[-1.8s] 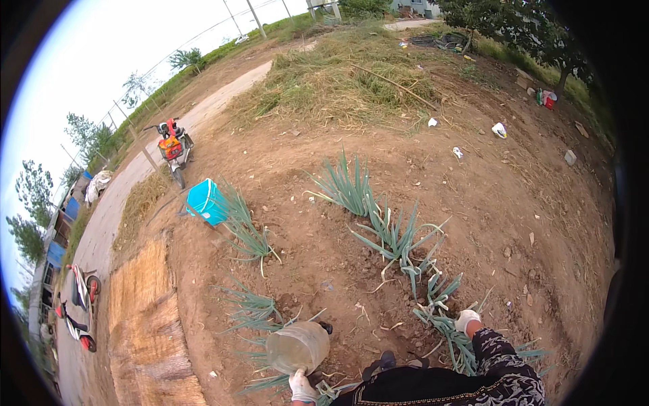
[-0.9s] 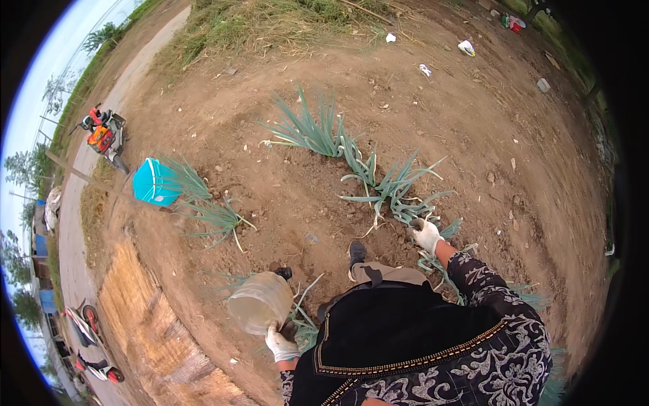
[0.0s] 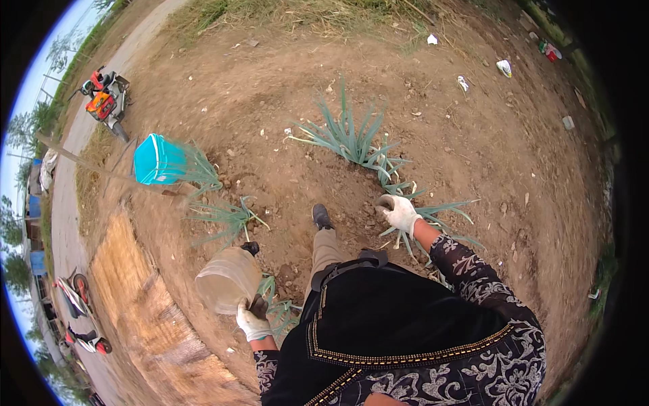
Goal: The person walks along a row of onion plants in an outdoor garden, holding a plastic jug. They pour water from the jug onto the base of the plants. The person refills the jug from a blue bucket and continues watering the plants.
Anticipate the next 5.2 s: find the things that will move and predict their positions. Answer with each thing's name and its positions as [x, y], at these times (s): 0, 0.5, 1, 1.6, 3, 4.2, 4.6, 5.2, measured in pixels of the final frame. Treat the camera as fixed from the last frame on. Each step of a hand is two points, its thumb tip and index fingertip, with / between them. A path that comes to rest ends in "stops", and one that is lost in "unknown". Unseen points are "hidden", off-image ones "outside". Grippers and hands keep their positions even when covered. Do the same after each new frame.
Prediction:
translucent cut plastic jug with black spout: [228, 280] [209, 244] [205, 226] [205, 238] [221, 235] [199, 176] [190, 138] [178, 131]
left hand: [241, 300]/[247, 295] [216, 265]/[221, 265] [208, 249]/[216, 247] [207, 260]/[214, 258] [224, 260]/[231, 258] [206, 191]/[212, 190] [193, 154]/[197, 154] [182, 141]/[187, 142]
right hand: [378, 209]/[379, 204] [346, 163]/[351, 156] [371, 206]/[376, 206] [349, 157]/[351, 164] [367, 209]/[373, 210] [375, 173]/[375, 173] [369, 169]/[371, 170] [284, 85]/[283, 87]

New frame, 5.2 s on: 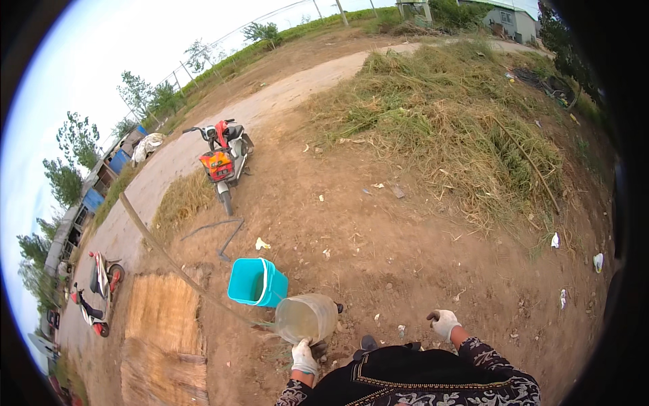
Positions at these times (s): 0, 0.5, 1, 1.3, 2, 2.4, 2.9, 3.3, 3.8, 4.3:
translucent cut plastic jug with black spout: [306, 319] [300, 286] [310, 241] [313, 206] [287, 213] [264, 205] [255, 208] [244, 214] [231, 219] [230, 244]
left hand: [309, 338]/[312, 335] [303, 303]/[305, 303] [315, 252]/[317, 255] [320, 218]/[321, 221] [297, 219]/[296, 222] [277, 215]/[274, 221] [272, 209]/[271, 215] [247, 226]/[249, 242] [166, 258]/[149, 274] [157, 270]/[155, 273]
right hand: [432, 321]/[430, 319] [455, 329]/[456, 330] [434, 249]/[435, 251] [390, 174]/[388, 167] [309, 181]/[294, 183] [289, 189]/[280, 195] [270, 189]/[268, 194] [259, 202]/[258, 203] [241, 212]/[240, 212] [235, 237]/[235, 239]

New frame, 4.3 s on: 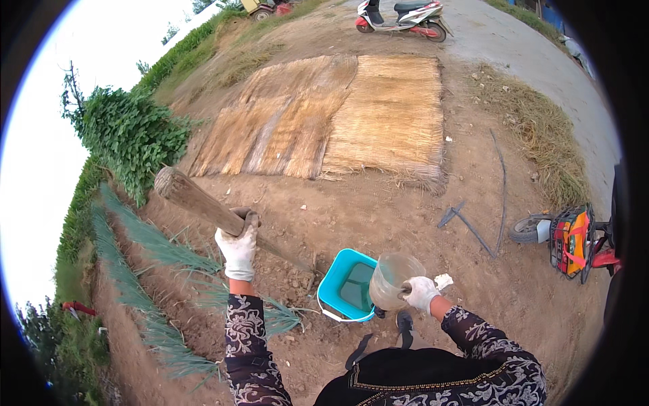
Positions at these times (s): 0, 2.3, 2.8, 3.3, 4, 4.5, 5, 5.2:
translucent cut plastic jug with black spout: [396, 281] [362, 295] [359, 292] [362, 285] [379, 279] [419, 272] [437, 260] [429, 260]
right hand: [399, 296]/[404, 291] [361, 292]/[364, 288] [362, 291]/[365, 288] [373, 295]/[373, 296] [386, 294]/[388, 288] [421, 285]/[426, 277] [441, 271]/[448, 263] [433, 269]/[440, 260]

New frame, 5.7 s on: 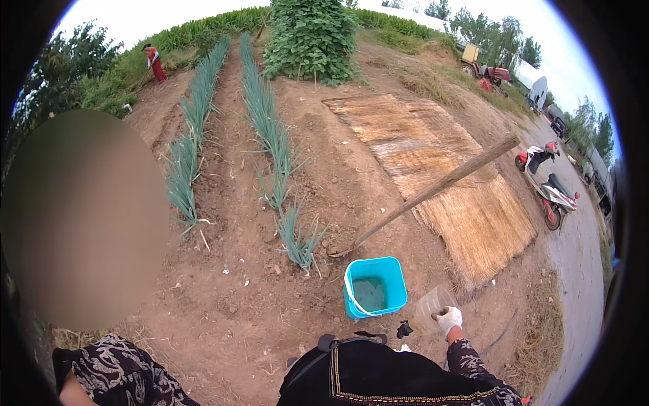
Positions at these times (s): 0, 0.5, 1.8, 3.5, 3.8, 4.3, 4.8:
translucent cut plastic jug with black spout: [434, 310] [442, 317] [439, 323] [356, 282] [345, 262] [322, 242] [275, 227]
right hand: [434, 317]/[442, 315] [441, 323]/[449, 323] [442, 337]/[449, 337] [354, 293]/[363, 291] [344, 274]/[354, 271] [321, 253]/[331, 249] [279, 239]/[289, 233]

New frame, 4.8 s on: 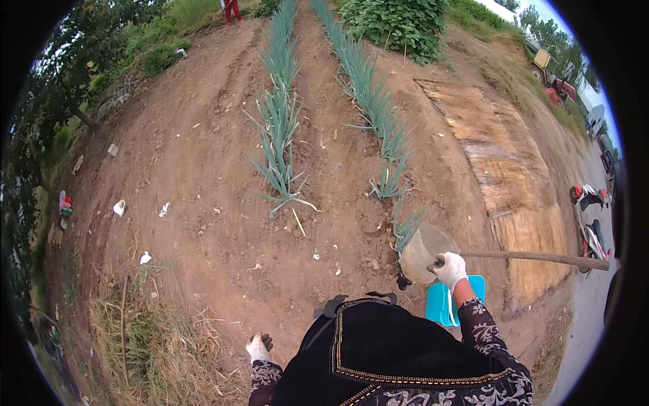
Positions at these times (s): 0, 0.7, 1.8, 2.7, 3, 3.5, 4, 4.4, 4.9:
translucent cut plastic jug with black spout: [426, 254] [387, 208] [274, 205] [266, 192] [269, 188] [270, 189] [271, 185] [272, 184] [270, 175]
left hand: [259, 333]/[259, 333] [305, 257]/[296, 244] [278, 236]/[274, 232] [283, 224]/[267, 222] [285, 221]/[270, 221] [290, 220]/[275, 222] [289, 211]/[276, 215] [294, 216]/[282, 220] [285, 198]/[274, 203]
right hand: [431, 269]/[438, 263] [391, 220]/[398, 212] [283, 197]/[285, 194] [275, 173]/[270, 174] [279, 166]/[271, 165] [284, 170]/[275, 168] [287, 164]/[277, 164] [288, 160]/[277, 160] [293, 155]/[278, 154]

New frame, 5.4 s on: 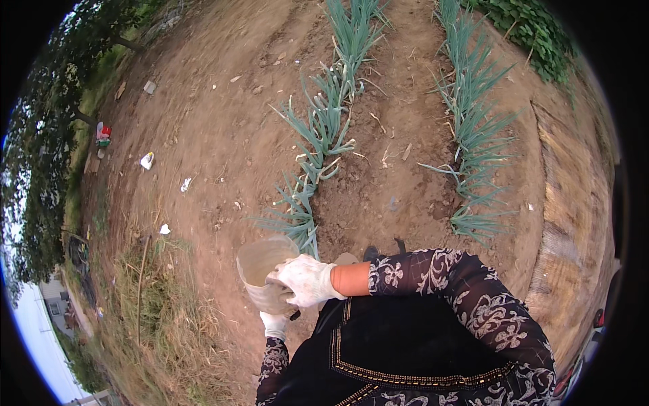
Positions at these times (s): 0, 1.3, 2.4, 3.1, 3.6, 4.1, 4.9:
translucent cut plastic jug with black spout: [269, 275] [280, 226] [285, 171] [291, 157] [291, 145] [298, 117] [308, 102]
left hand: [269, 292]/[275, 281] [271, 250]/[282, 242] [290, 210]/[292, 206] [308, 193]/[297, 192] [294, 179]/[297, 176] [314, 163]/[303, 159] [322, 142]/[313, 142]
right hand: [288, 298]/[274, 281] [297, 235]/[284, 219] [300, 154]/[290, 148] [306, 141]/[298, 136] [312, 128]/[300, 123] [314, 97]/[306, 91] [327, 85]/[317, 79]

